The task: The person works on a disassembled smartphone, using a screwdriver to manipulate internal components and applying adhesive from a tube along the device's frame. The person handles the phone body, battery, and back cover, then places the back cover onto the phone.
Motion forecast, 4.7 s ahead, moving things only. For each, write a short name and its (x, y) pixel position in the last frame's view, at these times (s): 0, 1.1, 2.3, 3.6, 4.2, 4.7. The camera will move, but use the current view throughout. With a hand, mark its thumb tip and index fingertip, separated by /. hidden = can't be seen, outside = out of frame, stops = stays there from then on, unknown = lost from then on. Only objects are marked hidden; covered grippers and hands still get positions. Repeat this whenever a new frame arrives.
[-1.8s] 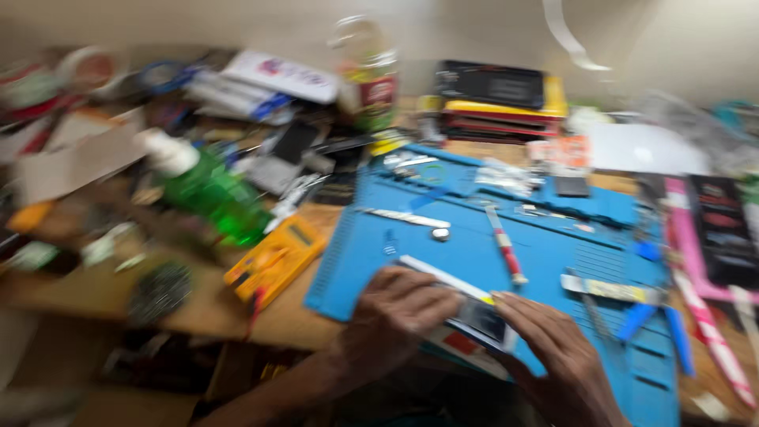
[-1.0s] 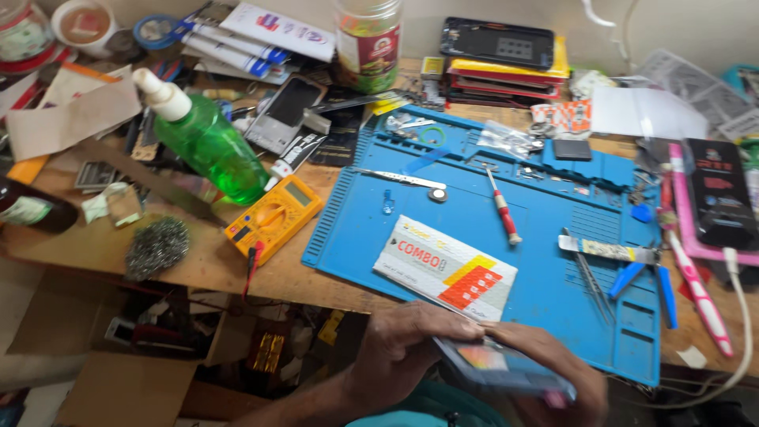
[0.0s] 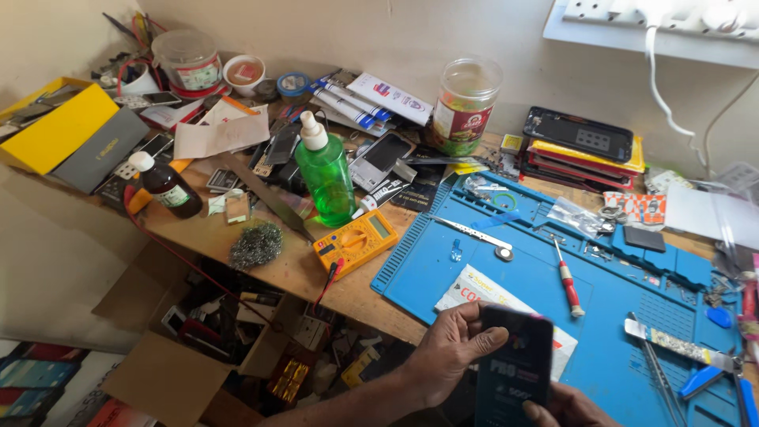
smartphone body with printed screen film: (514, 365) (556, 342) (515, 312) (527, 341) (521, 348) (518, 329)
blue phone back cover: hidden (457, 186) (534, 412) (652, 353) (672, 368) (584, 330)
left hand: (504, 336)/(516, 325) (428, 199)/(425, 203) outside/(545, 353) (491, 339)/(508, 278) (489, 317)/(502, 300) (460, 321)/(480, 313)
right hand: (529, 404)/(524, 385) (567, 370)/(572, 354) outside/(535, 369) (688, 386)/(650, 345) (745, 403)/(659, 354) (580, 372)/(606, 325)

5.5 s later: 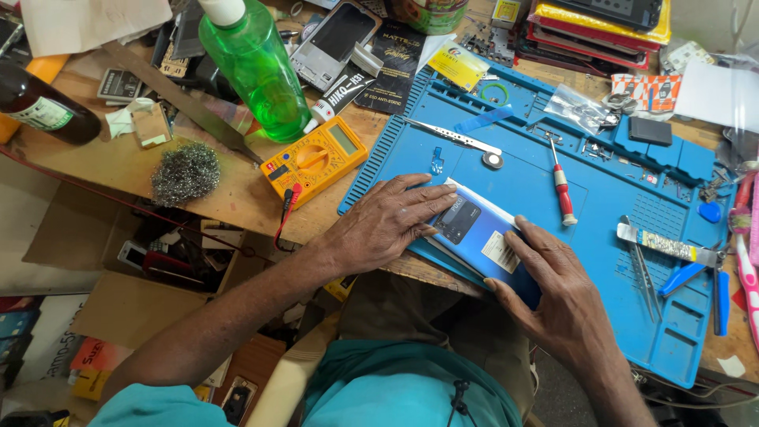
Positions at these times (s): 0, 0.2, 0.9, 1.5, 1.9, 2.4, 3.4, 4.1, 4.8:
smartphone body with printed screen film: (480, 243) (487, 240) (505, 249) (511, 279) (503, 286) (502, 300) (522, 278) (488, 249) (488, 249)
blue phone back cover: (489, 241) (493, 239) (509, 248) (513, 282) (504, 288) (503, 302) (523, 278) (489, 248) (489, 248)
perforated steel tweezers: (455, 136) (455, 136) (455, 136) (455, 136) (455, 136) (455, 136) (455, 136) (428, 157) (421, 149)
left hand: (433, 232)/(455, 196) (433, 238)/(456, 202) (446, 266)/(409, 194) (482, 253)/(491, 224) (479, 253)/(494, 228) (476, 245)/(494, 241) (428, 207)/(426, 175) (380, 153)/(400, 148) (446, 69)/(454, 69)
right hand: (492, 287)/(509, 233) (494, 288)/(512, 237) (505, 290)/(533, 242) (545, 233)/(541, 209) (536, 244)/(528, 226) (546, 245)/(533, 244) (532, 260)/(514, 253) (548, 153)/(542, 138) (532, 286)/(537, 266)

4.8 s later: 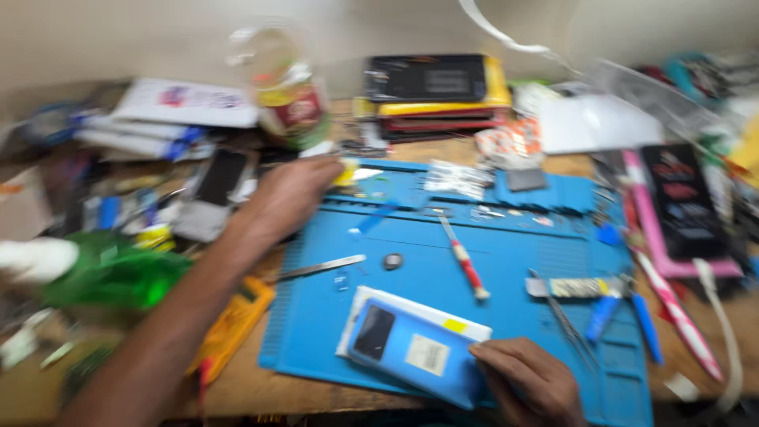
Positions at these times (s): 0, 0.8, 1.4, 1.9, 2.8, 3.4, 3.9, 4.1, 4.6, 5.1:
small yellow card packet: (344, 174) (323, 185) stops
small clear plastic parts bag: (455, 179) (450, 181) (428, 178) stops
left hand: (324, 183)/(333, 178) (436, 179)/(447, 164) (416, 165)/(425, 154) (465, 192)/(481, 173) (504, 194)/(518, 190) (547, 209)/(550, 196) (556, 216)/(552, 197) (565, 181)/(554, 179) (554, 227)/(584, 195) (375, 345)/(365, 308)
right hand: (483, 369)/(476, 352) (471, 366)/(472, 353) (467, 364)/(470, 351) (473, 370)/(476, 357) (469, 377)/(475, 361) (474, 378)/(477, 362) (474, 377)/(481, 363) (479, 377)/(484, 363) (482, 381)/(487, 367) (634, 324)/(603, 289)

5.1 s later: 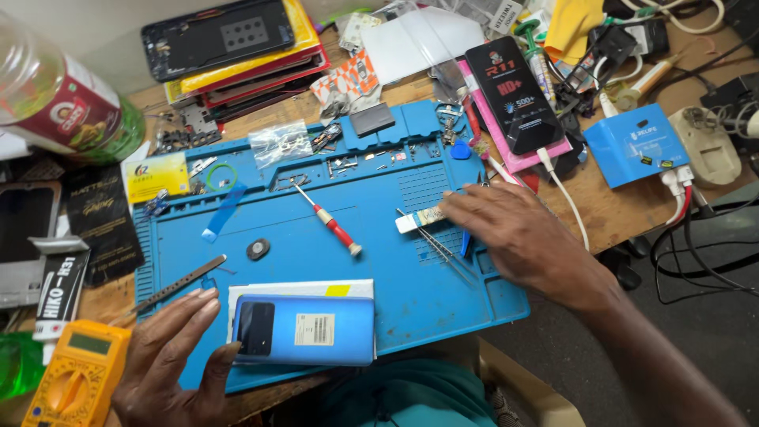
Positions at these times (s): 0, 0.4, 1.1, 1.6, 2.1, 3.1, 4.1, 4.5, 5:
yellow multimeter: (74, 380) (74, 380) (74, 380) (74, 380) (74, 380) (74, 380) (99, 369) (115, 372) (102, 365)
small yellow card packet: (158, 178) (158, 178) (158, 178) (158, 178) (151, 195) (145, 211) (170, 266) stops
silver adhesive tube: (425, 217) (475, 212) (489, 185) stops
blue-handled cutting pliers: (468, 241) (506, 222) (496, 191) stops
left hand: (238, 340)/(213, 308) (220, 349)/(195, 317) (240, 406)/(237, 399) (219, 386)/(197, 374) (223, 370)/(201, 357) (200, 383)/(167, 369) (122, 397)/(50, 374) (138, 398)/(75, 368) (218, 383)/(182, 373)
right hand: (491, 230)/(456, 207) (506, 206)/(477, 187) (472, 263)/(459, 238) (386, 245)/(370, 226) (166, 231)/(132, 189) (147, 236)/(84, 202) (273, 175)/(254, 164) (272, 178)/(250, 175) (323, 108)/(306, 100)

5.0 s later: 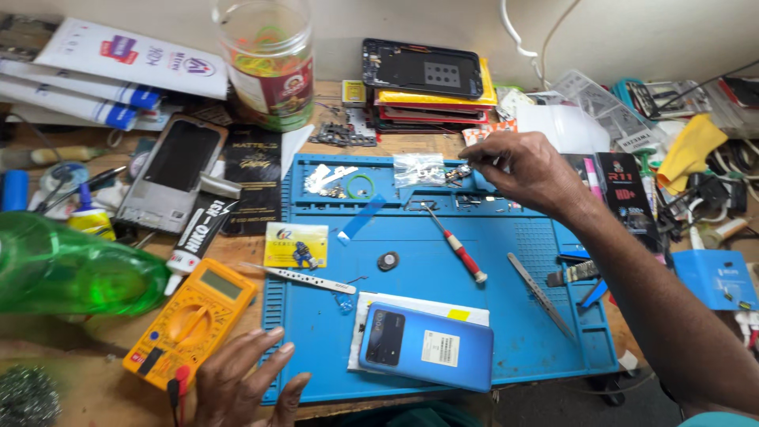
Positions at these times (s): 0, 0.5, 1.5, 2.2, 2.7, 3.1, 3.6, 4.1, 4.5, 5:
smartphone body with printed screen film: (427, 348) (427, 348) (427, 348) (427, 348) (433, 343) (463, 335) (453, 337) (385, 268) (360, 296) (352, 291)
blue phone back cover: (427, 348) (427, 348) (427, 348) (427, 348) (432, 341) (462, 330) (454, 321) hidden hidden hidden
small SIM card tray: hidden hidden (547, 228) (542, 275) (524, 315) (542, 345) (498, 331) (524, 320) (461, 314) (456, 325)
left hand: (306, 375)/(287, 354) (292, 371)/(275, 347) (265, 349)/(248, 323) (361, 379)/(360, 318) (375, 370)/(386, 308) (402, 335)/(399, 309) (423, 344)/(421, 311) (382, 320)/(378, 275) (364, 334)/(358, 287) (362, 327)/(353, 284)
right hand: (477, 166)/(464, 155) (478, 212)/(477, 204) (561, 224)/(558, 227) (550, 271)/(556, 286) (544, 318)/(527, 307) (549, 343)/(548, 339) (501, 338)/(511, 320) (511, 341)/(543, 305) (457, 329)/(479, 288) (453, 334)/(474, 309)

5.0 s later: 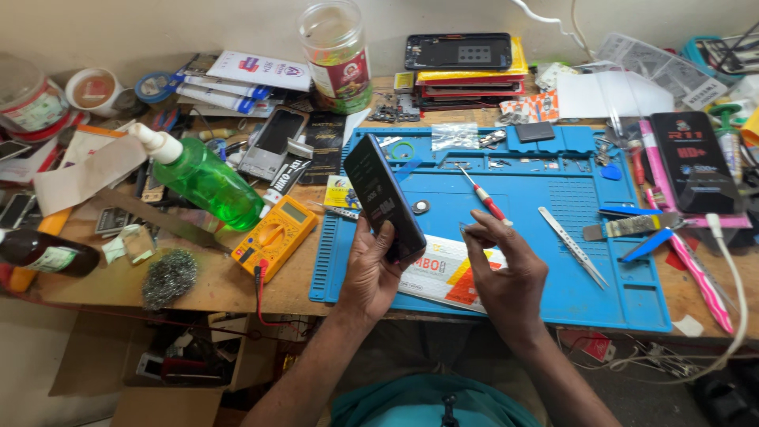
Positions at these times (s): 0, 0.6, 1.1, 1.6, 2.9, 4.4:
smartphone body with printed screen film: (384, 199) (387, 203) (386, 203) (387, 203) (386, 229) (419, 239)
small SIM card tray: (467, 229) (447, 222) (444, 228) hidden hidden hidden
left hand: (390, 224)/(388, 201) (402, 235)/(383, 199) (404, 237)/(378, 201) (403, 235)/(383, 199) (373, 227)/(363, 204) (400, 242)/(393, 206)
right hand: (467, 240)/(479, 213) (446, 232)/(457, 214) (446, 239)/(455, 229) (431, 263)/(442, 226) (442, 263)/(443, 243) (446, 272)/(434, 250)

